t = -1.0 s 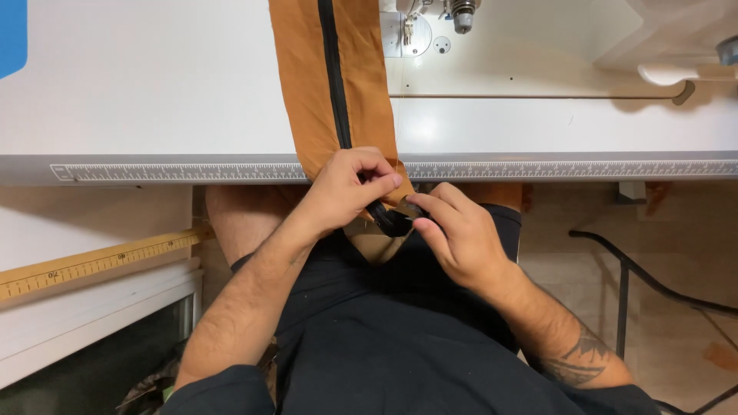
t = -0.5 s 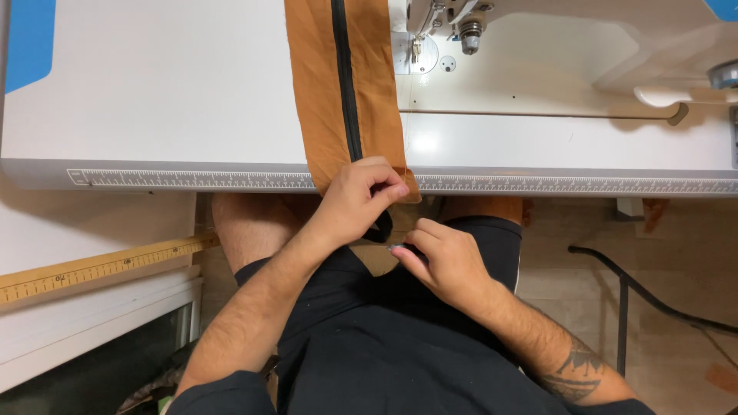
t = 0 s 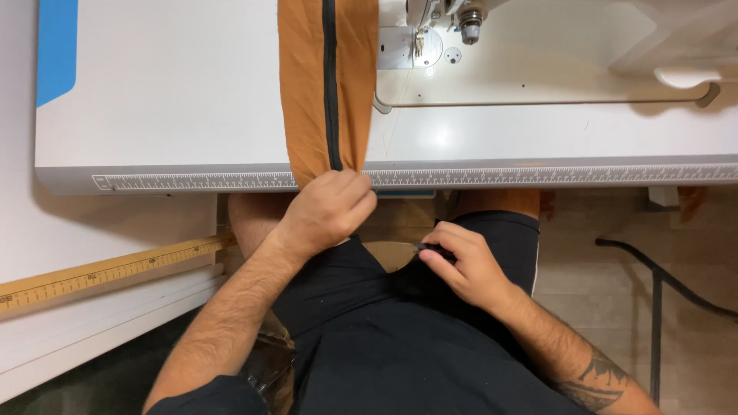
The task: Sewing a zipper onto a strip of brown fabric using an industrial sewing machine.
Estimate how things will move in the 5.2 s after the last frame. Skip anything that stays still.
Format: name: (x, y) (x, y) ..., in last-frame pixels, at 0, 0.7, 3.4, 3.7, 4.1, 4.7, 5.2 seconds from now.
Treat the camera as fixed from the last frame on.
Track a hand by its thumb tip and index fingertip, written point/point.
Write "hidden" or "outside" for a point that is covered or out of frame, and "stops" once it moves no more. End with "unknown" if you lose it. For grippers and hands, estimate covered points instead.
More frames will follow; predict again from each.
brown fabric strip with black zipper: (330, 98) (296, 131) (425, 335) (326, 334) (259, 334) (362, 249) (405, 200)
black thread snips: (427, 248) (354, 234) (540, 118) stops
left hand: (370, 194)/(369, 196) (316, 224)/(327, 231) unknown
right hand: (423, 248)/(421, 246) (359, 233)/(361, 245) (385, 385)/(334, 333) (302, 323)/(258, 279) (357, 279)/(362, 273) (411, 157)/(419, 150) (476, 178)/(479, 191)

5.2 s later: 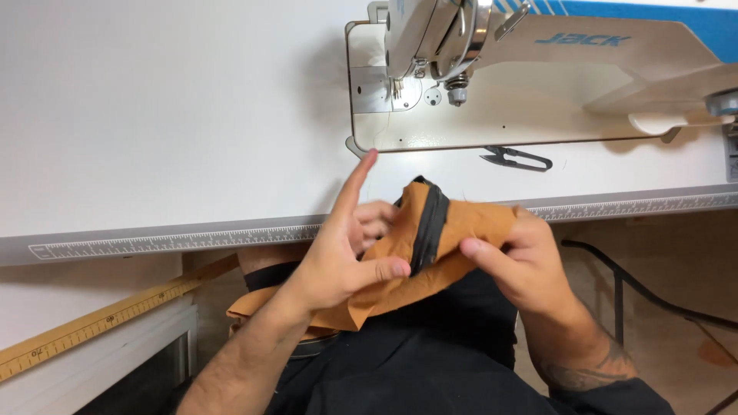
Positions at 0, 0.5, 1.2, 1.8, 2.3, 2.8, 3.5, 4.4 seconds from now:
brown fabric strip with black zipper: (398, 271) (374, 264) (371, 260) (366, 249) (352, 249) (350, 248) (362, 244) (367, 227)
left hand: (412, 273)/(369, 157) (391, 204)/(381, 175) (359, 192)/(318, 99) (365, 114)/(347, 96) (360, 188)/(367, 172) (351, 178)/(363, 179) (361, 181)/(365, 184) (395, 192)/(393, 151)
right hand: (468, 242)/(471, 253) (432, 204)/(446, 213) (418, 215)/(443, 217) (418, 154)/(433, 163) (400, 151)/(396, 141) (425, 125)/(425, 115) (450, 137)/(452, 122) (421, 146)/(424, 152)

